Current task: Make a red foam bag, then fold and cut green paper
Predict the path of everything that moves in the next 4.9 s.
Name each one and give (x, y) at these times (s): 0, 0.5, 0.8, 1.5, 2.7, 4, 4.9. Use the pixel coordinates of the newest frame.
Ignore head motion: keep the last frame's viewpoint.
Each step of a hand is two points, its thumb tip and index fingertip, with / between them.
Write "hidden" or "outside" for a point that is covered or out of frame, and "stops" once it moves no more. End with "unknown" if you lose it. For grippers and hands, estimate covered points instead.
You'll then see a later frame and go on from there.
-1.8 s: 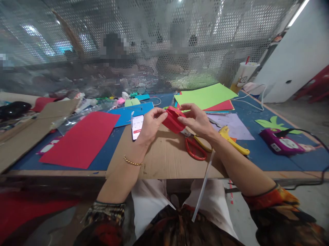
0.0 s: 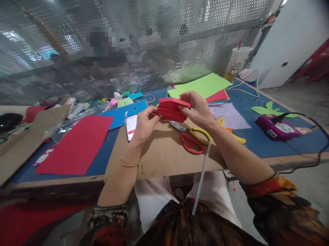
red foam bag: (172, 110) (167, 104) (169, 105) (170, 105) (171, 109) stops
left hand: (166, 113)/(161, 114) (160, 110)/(158, 112) (160, 111)/(160, 110) (162, 114)/(161, 111) (163, 115)/(165, 115) (164, 119)/(165, 109) (164, 118)/(165, 108)
right hand: (180, 107)/(179, 100) (175, 111)/(166, 107) (176, 111)/(168, 113) (176, 111)/(169, 113) (172, 112)/(170, 113) (174, 116)/(171, 117) (172, 115)/(172, 119)

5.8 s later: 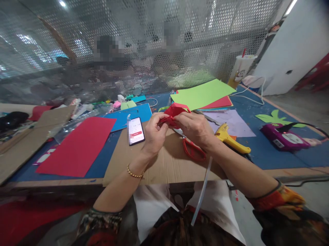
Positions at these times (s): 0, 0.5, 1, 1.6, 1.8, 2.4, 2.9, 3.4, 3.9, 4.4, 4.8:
red foam bag: (176, 114) (170, 111) (166, 111) (167, 112) (165, 110) (171, 114) (175, 116) (173, 120) stops
left hand: (167, 122)/(169, 118) (166, 115)/(162, 116) (160, 115)/(155, 115) (162, 115)/(156, 116) (159, 114)/(153, 114) (163, 117)/(158, 116) (168, 115)/(165, 117) (168, 119)/(167, 116) (168, 119)/(170, 115) (170, 118)/(173, 116) (170, 122)/(174, 117)
right hand: (177, 120)/(175, 125) (176, 117)/(171, 118) (177, 115)/(175, 114) (177, 116)/(174, 119) (184, 109)/(179, 110) (177, 114)/(178, 109) (180, 115)/(181, 113) (179, 118)/(176, 117) (176, 117)/(175, 118) (176, 119)/(177, 120) (175, 119)/(178, 118)

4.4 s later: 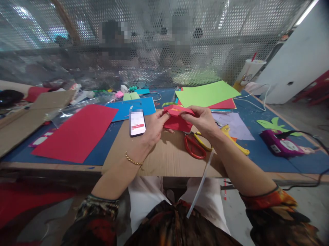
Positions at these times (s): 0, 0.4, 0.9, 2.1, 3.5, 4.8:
red foam bag: (178, 118) (179, 118) (181, 118) (172, 113) (178, 119) (173, 115)
left hand: (174, 113)/(177, 112) (174, 117)/(178, 113) (177, 114)/(177, 115) (168, 110)/(168, 108) (182, 118)/(177, 114) (175, 109)/(172, 109)
right hand: (180, 115)/(181, 116) (179, 115)/(182, 114) (182, 116)/(183, 110) (177, 114)/(178, 113) unknown

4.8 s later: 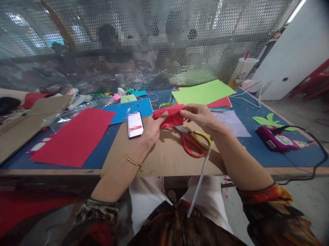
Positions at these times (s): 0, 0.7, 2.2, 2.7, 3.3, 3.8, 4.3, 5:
red foam bag: (170, 115) (169, 115) (169, 123) (168, 127) (165, 130) (165, 131) (170, 122) (170, 122)
left hand: (172, 110)/(169, 110) (171, 110)/(168, 108) (162, 107)/(162, 113) (172, 112)/(170, 110) (174, 116)/(170, 119) (171, 114)/(167, 121) (161, 116)/(161, 116) (163, 119)/(162, 116)

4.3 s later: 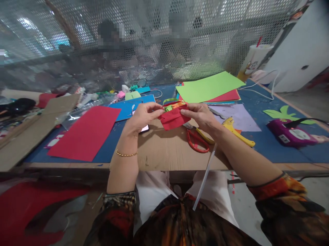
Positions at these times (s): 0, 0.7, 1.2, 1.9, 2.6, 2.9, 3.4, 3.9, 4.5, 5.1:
red foam bag: (174, 118) (174, 118) (175, 112) (169, 111) (169, 105) (169, 105) (171, 108) (173, 106) (175, 103) (177, 109)
left hand: (165, 112)/(165, 111) (167, 114)/(166, 111) (176, 110)/(172, 108) (170, 108)/(164, 108) (165, 103)/(163, 102) (164, 103)/(162, 103) (165, 106)/(162, 106) (164, 103)/(164, 101) (169, 108)/(166, 102) (175, 111)/(171, 109)
right hand: (178, 112)/(180, 115) (179, 111)/(180, 114) (180, 107)/(180, 111) (173, 107)/(180, 118) (182, 99)/(184, 110) (183, 99)/(182, 110) (177, 101)/(179, 108) (180, 103)/(184, 107) (185, 100)/(188, 104) (188, 106)/(182, 97)

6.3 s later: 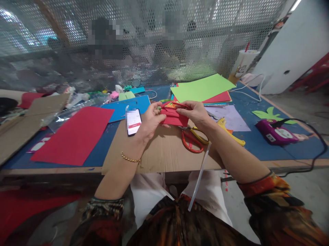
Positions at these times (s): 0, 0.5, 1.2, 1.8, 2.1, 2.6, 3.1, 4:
red foam bag: (174, 115) (176, 116) (176, 117) (174, 118) (171, 116) (169, 117) (168, 115) (167, 111)
yellow hot glue gun: (227, 131) (227, 131) (227, 131) (227, 131) (227, 131) (227, 131) (227, 131) (232, 125)
left hand: (167, 115)/(163, 104) (164, 115)/(169, 111) (167, 115)/(170, 111) (165, 114)/(167, 113) (163, 117)/(166, 111) (161, 115)/(165, 112) (159, 113)/(160, 111) (155, 111)/(159, 108)
right hand: (174, 111)/(174, 108) (174, 111)/(174, 108) (174, 114)/(175, 110) (174, 112)/(174, 103) (176, 117)/(170, 103) (175, 116)/(170, 104) (267, 94)/(262, 104) (230, 129)/(231, 131)

